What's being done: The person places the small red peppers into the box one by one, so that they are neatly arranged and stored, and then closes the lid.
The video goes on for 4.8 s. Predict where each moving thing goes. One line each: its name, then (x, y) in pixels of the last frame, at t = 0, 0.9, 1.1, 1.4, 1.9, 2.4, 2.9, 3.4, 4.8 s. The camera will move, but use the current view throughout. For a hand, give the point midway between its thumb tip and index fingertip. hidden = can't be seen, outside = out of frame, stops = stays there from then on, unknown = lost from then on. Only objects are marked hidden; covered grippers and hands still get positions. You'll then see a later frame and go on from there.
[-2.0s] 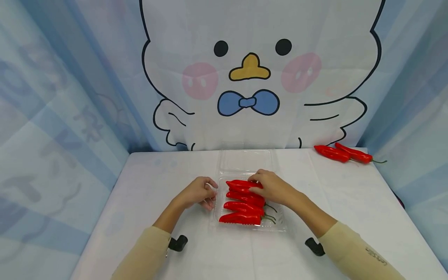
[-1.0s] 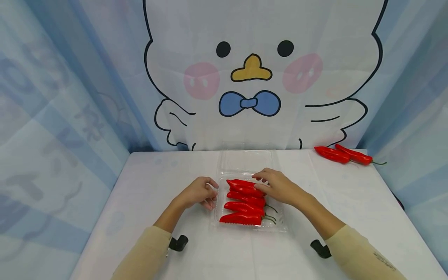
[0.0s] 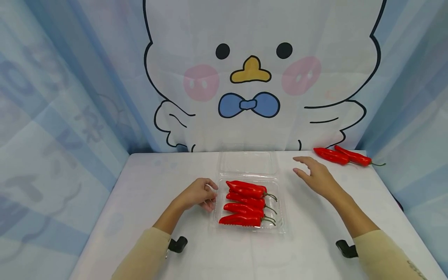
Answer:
red chili pepper: (332, 156) (332, 156) (331, 156) (330, 156) (329, 157) (328, 159) (327, 161) (326, 161) (320, 164)
right hand: (294, 165) (327, 156) (329, 156) (330, 159) (329, 161) (329, 164) (328, 164) (332, 164) (325, 169)

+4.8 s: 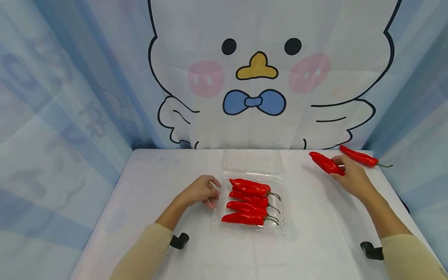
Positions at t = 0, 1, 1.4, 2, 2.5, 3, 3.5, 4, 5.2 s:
red chili pepper: (327, 164) (294, 171) (279, 176) (260, 188) (252, 197) (250, 199) stops
right hand: (330, 169) (298, 174) (285, 179) (266, 190) (258, 199) stops

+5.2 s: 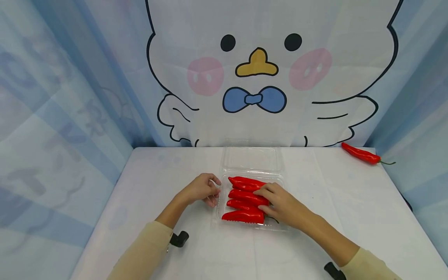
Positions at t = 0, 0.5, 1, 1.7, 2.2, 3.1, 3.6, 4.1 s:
right hand: (258, 201) (260, 199) (275, 188) (308, 173) (334, 164) (351, 159) (353, 158) (357, 156)

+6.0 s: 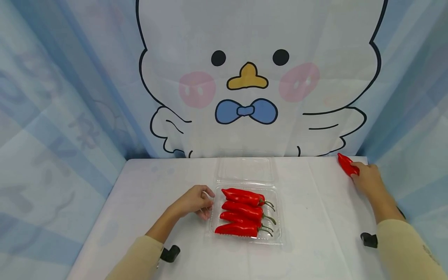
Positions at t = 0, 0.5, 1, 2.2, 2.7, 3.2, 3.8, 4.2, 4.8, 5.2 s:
red chili pepper: (349, 166) (349, 167) (351, 170) (324, 174) (307, 179) (288, 186) (269, 192) (258, 200) (242, 215) (239, 218)
right hand: (353, 171) (354, 170) (355, 174) (328, 178) (312, 182) (293, 189) (274, 195) (262, 203) (249, 216) (243, 221)

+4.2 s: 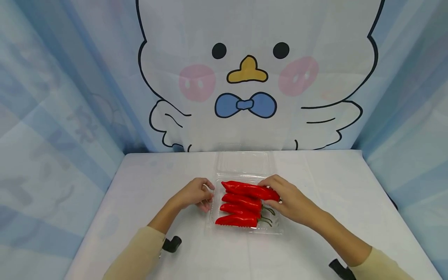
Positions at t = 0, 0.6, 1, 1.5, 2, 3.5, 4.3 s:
red chili pepper: (258, 192) (243, 207) (240, 210) stops
right hand: (262, 195) (249, 208) (244, 213) (242, 215) (244, 212) stops

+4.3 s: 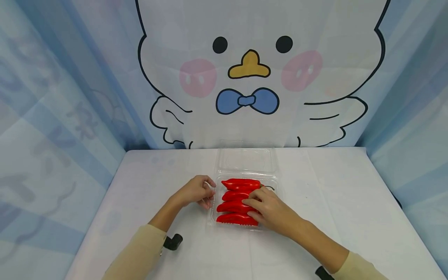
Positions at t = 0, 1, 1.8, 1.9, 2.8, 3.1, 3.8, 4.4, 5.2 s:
right hand: (246, 208) (254, 200) (267, 177) (268, 175) (278, 157) (277, 157) (276, 153) stops

